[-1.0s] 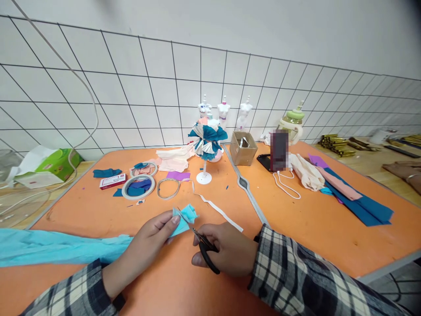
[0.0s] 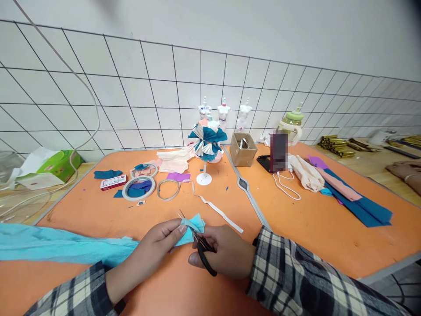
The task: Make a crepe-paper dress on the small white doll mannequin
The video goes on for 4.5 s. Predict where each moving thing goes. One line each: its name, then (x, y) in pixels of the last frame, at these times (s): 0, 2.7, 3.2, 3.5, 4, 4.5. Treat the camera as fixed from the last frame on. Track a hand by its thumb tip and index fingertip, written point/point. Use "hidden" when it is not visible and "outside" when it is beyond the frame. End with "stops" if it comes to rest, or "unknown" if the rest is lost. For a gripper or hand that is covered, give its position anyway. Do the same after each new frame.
black-handled scissors: (200, 241) (206, 220) (206, 220) (206, 220) (206, 220) (208, 215)
large light blue crepe-paper sheet: (71, 246) (66, 268) (199, 243) (274, 229) (391, 208) (391, 208)
left hand: (190, 227)/(191, 242) outside (216, 314)/(238, 306) (216, 312)/(237, 300) (174, 227)/(189, 224) (195, 215)/(196, 213)
right hand: (191, 263)/(196, 254) (140, 303)/(139, 279) unknown

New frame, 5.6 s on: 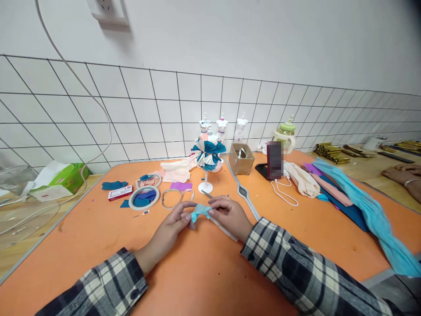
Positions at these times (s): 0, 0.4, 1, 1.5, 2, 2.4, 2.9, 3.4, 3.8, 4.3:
narrow light blue crepe-paper strip: (201, 212) (204, 219) (202, 215) (211, 211) (207, 212) (204, 208) (213, 200) (211, 203) (220, 198) (220, 199)
left hand: (193, 214)/(197, 210) (206, 232)/(204, 215) (199, 220)/(202, 220) (200, 220)/(198, 223) (200, 223)/(190, 223) (187, 205)/(189, 208) (184, 204)/(186, 205) (193, 215)/(184, 215) (191, 212)/(188, 214) (190, 210)/(183, 216)
right hand: (208, 211)/(208, 210) (205, 213)/(207, 213) (208, 212)/(210, 213) (223, 196)/(222, 199) (221, 198)/(222, 201) (227, 193)/(227, 195) (241, 183)/(243, 185) (241, 183)/(243, 184) (260, 173)/(262, 177) (263, 173)/(265, 177)

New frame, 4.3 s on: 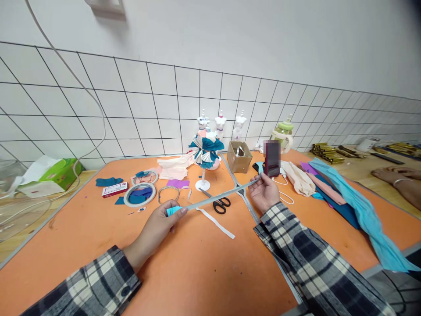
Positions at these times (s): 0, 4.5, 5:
narrow light blue crepe-paper strip: (217, 197) (308, 177) (294, 199)
right hand: (260, 171)/(262, 176) (216, 173)/(216, 174) (180, 202)/(180, 203)

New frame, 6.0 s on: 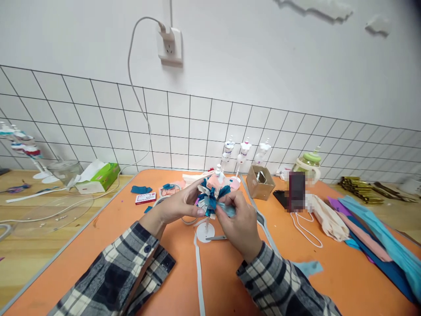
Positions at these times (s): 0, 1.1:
narrow light blue crepe-paper strip: (227, 210) (219, 206)
left hand: (206, 215)/(218, 184) (210, 206)/(214, 196)

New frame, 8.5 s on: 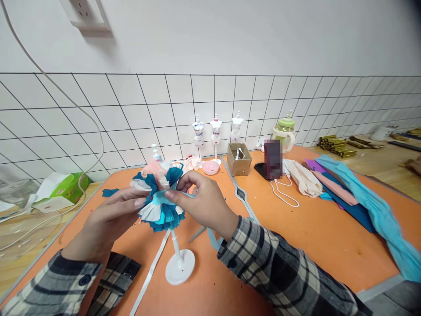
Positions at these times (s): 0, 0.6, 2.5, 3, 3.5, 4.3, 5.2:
narrow light blue crepe-paper strip: (168, 197) (176, 194) (148, 214) (149, 224) (161, 200) (173, 193) (168, 194)
left hand: (148, 201)/(154, 196) (165, 194)/(166, 187) unknown
right hand: (163, 196)/(177, 193) (174, 199)/(180, 196) (154, 210)/(163, 200) (154, 212)/(163, 199) (162, 196)/(168, 190) (176, 194)/(183, 192) (168, 194)/(174, 190)

